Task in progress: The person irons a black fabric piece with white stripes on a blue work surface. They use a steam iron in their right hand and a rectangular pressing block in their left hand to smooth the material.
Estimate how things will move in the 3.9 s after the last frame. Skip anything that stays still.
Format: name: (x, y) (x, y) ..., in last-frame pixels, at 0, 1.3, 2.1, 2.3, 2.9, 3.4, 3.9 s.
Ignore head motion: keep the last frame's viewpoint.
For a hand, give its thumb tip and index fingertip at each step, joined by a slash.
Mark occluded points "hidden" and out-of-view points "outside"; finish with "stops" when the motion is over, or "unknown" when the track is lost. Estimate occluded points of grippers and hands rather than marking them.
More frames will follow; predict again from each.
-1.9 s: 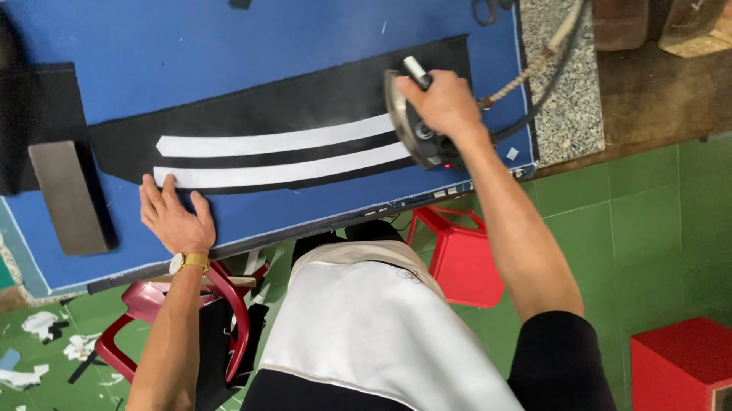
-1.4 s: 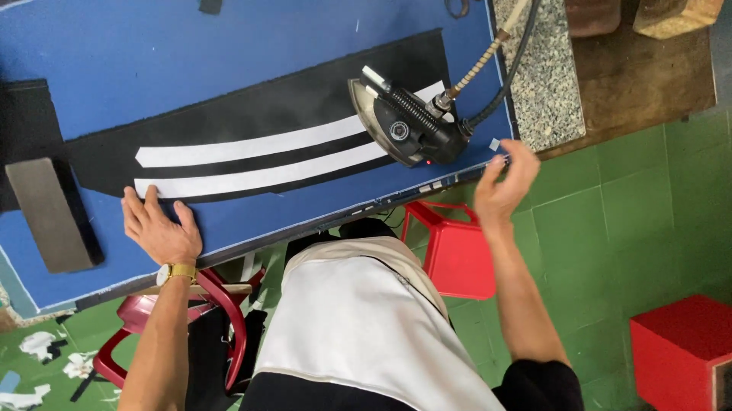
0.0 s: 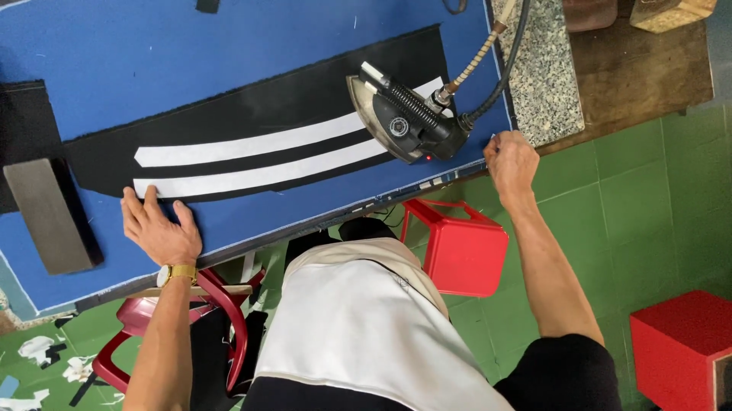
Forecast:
right hand: (500, 151)/(496, 150) (375, 48)/(379, 34) outside outside (385, 151)/(394, 156) (361, 34)/(354, 26) (344, 7)/(351, 7)

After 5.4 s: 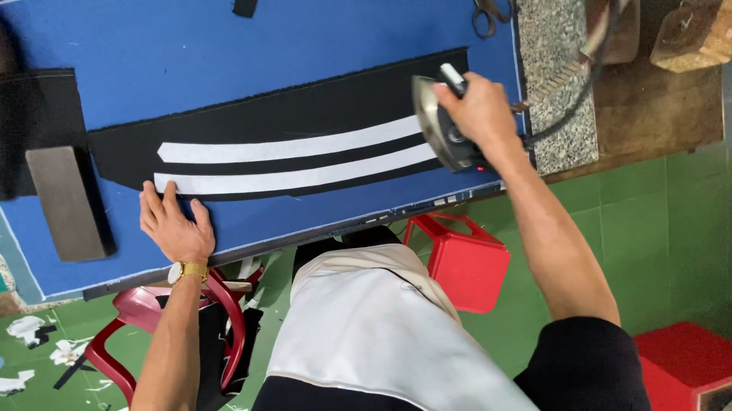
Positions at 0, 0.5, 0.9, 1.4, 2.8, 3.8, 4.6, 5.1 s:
steam iron: (454, 123) (480, 119) (435, 140) (242, 173) (479, 115) (201, 176) (167, 180) (264, 175)
left hand: (194, 200)/(172, 183) (195, 201)/(171, 184) (199, 199)/(171, 182) (160, 221)/(148, 209) (152, 230)/(137, 214) (157, 229)/(142, 215) (161, 227)/(150, 218) (160, 228)/(150, 219)
right hand: (435, 90)/(452, 100) (465, 78)/(493, 97) (411, 140)/(429, 130) (182, 193)/(211, 181) (463, 76)/(493, 98) (141, 171)/(177, 172) (87, 181)/(133, 172) (204, 180)/(239, 172)

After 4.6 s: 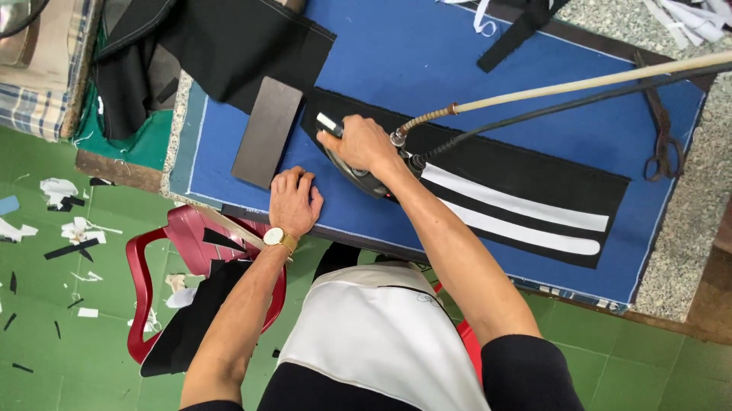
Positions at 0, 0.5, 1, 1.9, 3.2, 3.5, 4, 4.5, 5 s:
steam iron: (366, 160) (448, 198) (594, 232) (507, 213) (406, 180) (510, 211) (625, 229) (615, 231) (439, 184)
right hand: (322, 132)/(344, 140) (409, 179)/(426, 185) (599, 201)/(607, 221) (481, 198)/(497, 205) (374, 150)/(392, 161) (496, 185)/(506, 195) (649, 191)/(649, 218) (616, 194)/(635, 225) (405, 162)/(425, 170)

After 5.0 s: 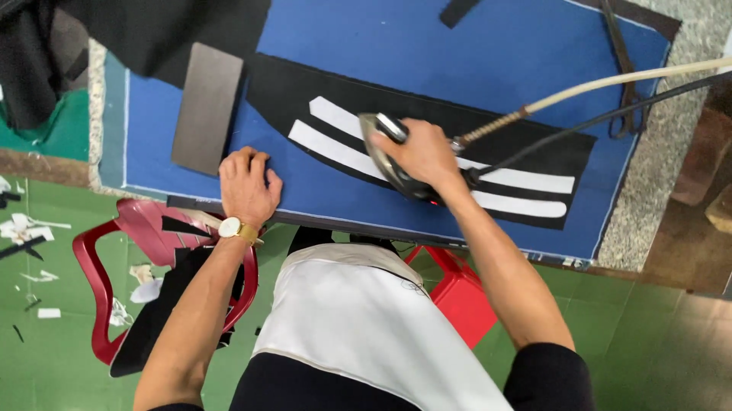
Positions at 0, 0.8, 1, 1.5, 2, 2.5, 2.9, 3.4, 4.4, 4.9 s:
steam iron: (409, 160) (422, 138) (501, 159) (603, 184) (573, 189) (402, 160) (327, 128) (371, 156) (535, 194) (534, 192)
gray rectangular pressing block: (207, 110) (207, 110) (207, 110) (207, 110) (207, 110) (207, 110) (207, 110) (207, 110) (425, 147) (323, 101)
left hand: (270, 170)/(266, 158) (271, 169)/(268, 157) (269, 169)/(266, 156) (271, 169)/(264, 157) (271, 170)/(265, 157) (269, 169)/(265, 158) (270, 168)/(265, 157) (271, 168)/(266, 156) (419, 176)/(425, 145) (332, 134)/(324, 100)
right hand: (372, 139)/(394, 145) (387, 102)/(408, 120) (496, 117)/(504, 138) (629, 141)/(628, 169) (567, 164)/(576, 180) (356, 143)/(380, 151) (276, 100)/(307, 107) (326, 154)/(351, 160) (534, 161)/(543, 185) (534, 159)/(544, 181)

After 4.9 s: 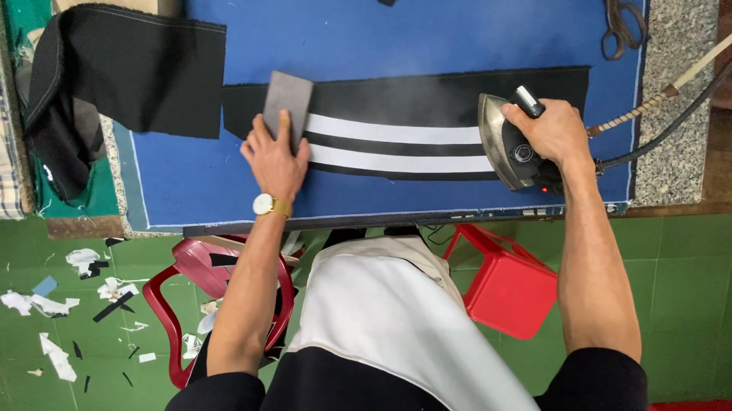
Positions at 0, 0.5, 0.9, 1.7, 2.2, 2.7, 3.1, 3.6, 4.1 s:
steam iron: (523, 144) (523, 146) (467, 152) (367, 149) (525, 146) (588, 140) stops
gray rectangular pressing block: (285, 114) (243, 128) (241, 126) (243, 126) stops
left hand: (304, 142)/(286, 113) (260, 156)/(240, 124) stops
right hand: (511, 109)/(530, 130) (509, 109)/(528, 131) (433, 155)/(457, 153) (321, 144)/(344, 145) (512, 115)/(519, 129) (586, 93)/(602, 121) (585, 96)/(608, 123) (588, 93)/(602, 120) (587, 94)/(600, 122)

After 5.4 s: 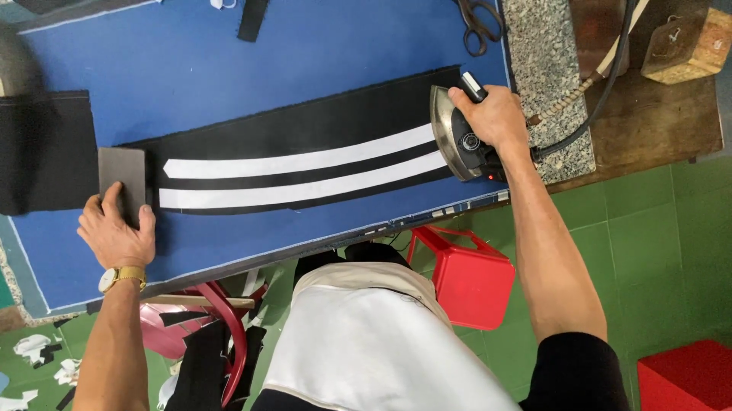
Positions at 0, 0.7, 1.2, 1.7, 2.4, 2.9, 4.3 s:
steam iron: (470, 135) (470, 134) (469, 133) (470, 135) (471, 134) (398, 159) (470, 133)
right hand: (450, 90)/(471, 115) (451, 91)/(467, 111) (452, 90)/(470, 112) (451, 89)/(471, 112) (446, 91)/(483, 113) (359, 180)/(366, 160) (456, 99)/(467, 108)

